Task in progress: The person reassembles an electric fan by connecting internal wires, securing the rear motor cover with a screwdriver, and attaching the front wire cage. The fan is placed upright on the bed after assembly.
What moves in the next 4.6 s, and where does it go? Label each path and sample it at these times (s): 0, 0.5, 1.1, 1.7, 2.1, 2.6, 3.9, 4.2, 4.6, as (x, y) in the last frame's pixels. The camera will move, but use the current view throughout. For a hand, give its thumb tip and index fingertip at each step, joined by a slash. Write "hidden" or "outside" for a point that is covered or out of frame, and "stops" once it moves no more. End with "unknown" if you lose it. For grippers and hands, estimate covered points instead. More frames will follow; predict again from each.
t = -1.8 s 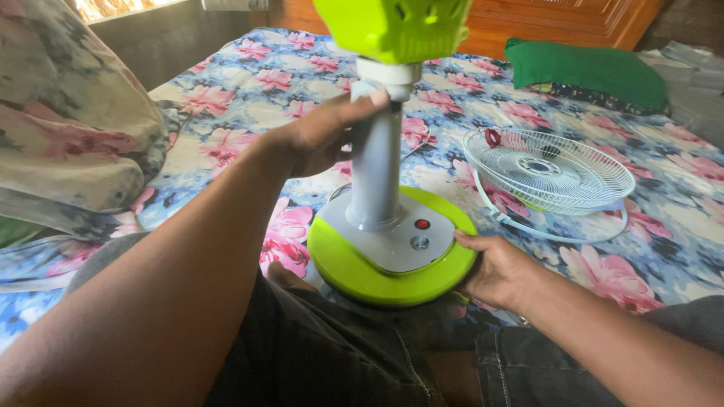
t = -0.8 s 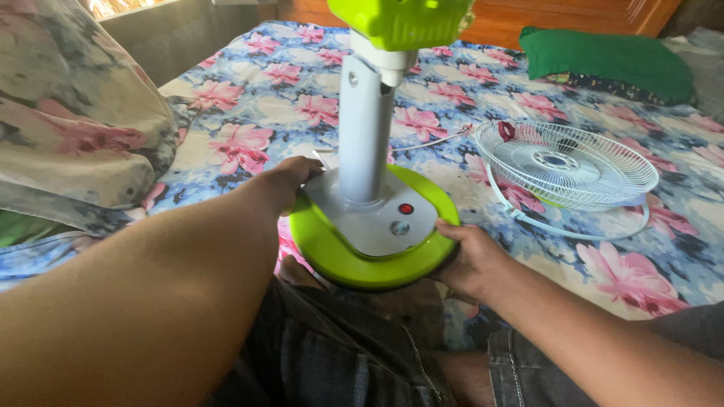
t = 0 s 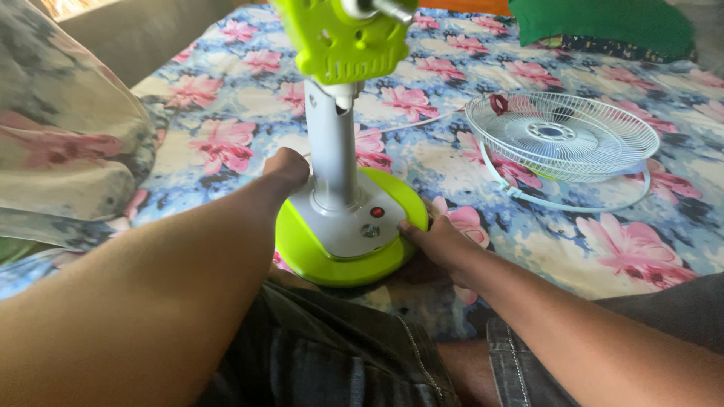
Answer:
white wire rear fan grille: (558, 133) (558, 133) (558, 133) (558, 133) (558, 133) (558, 133) (583, 148) (578, 155) (540, 172)
maroon plastic lock nut: (499, 104) (499, 104) (499, 104) (499, 104) (499, 104) (499, 104) (530, 120) (513, 125) (484, 123)
left hand: (299, 165)/(297, 165) (325, 131)/(325, 96) outside outside outside outside (363, 155)/(287, 143) (419, 168)/(410, 190) (430, 189)/(437, 196)
right hand: (398, 222)/(414, 203) (406, 245)/(416, 206) outside outside outside outside (547, 166)/(550, 159) (519, 183)/(523, 174) (479, 252)/(483, 236)

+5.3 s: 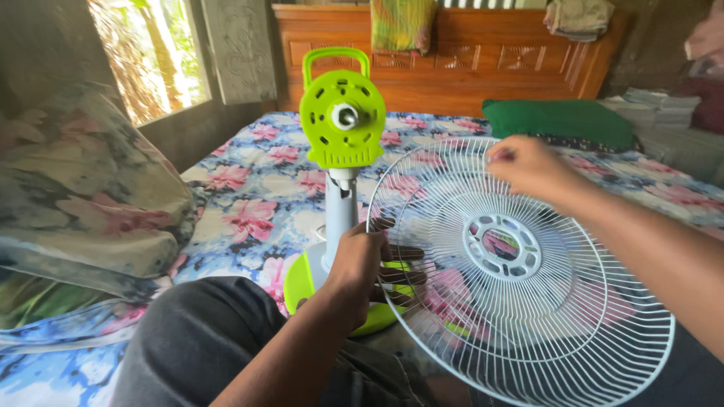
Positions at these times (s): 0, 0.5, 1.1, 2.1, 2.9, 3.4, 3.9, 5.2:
white wire rear fan grille: (503, 249) (442, 207) (348, 124) (342, 116) (332, 113) (340, 115) (337, 114) (333, 108)
maroon plastic lock nut: (543, 187) (655, 166) hidden hidden hidden hidden hidden (374, 109)
left hand: (385, 246)/(391, 242) (262, 193)/(282, 163) (218, 116)/(220, 108) (217, 114)/(227, 109) (237, 120)/(240, 123) (246, 129)/(247, 133) (246, 141)/(249, 144) (249, 130)/(250, 134)
right hand: (490, 168)/(488, 160) (629, 114)/(607, 131) (480, 85)/(475, 94) (470, 76)/(463, 81) (443, 71)/(441, 83) (442, 64)/(441, 74) (435, 52)/(437, 66) (369, 112)/(382, 100)

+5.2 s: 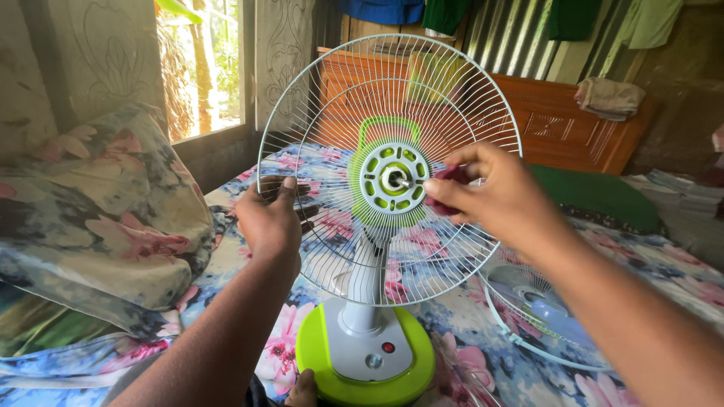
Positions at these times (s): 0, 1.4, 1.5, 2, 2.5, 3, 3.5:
maroon plastic lock nut: (446, 190) (402, 182) stops
right hand: (433, 186)/(445, 170) (400, 208)/(400, 151) (403, 208)/(401, 160) (395, 207)/(402, 165) (384, 203)/(404, 161) (386, 210)/(399, 161) (403, 208)/(399, 165)

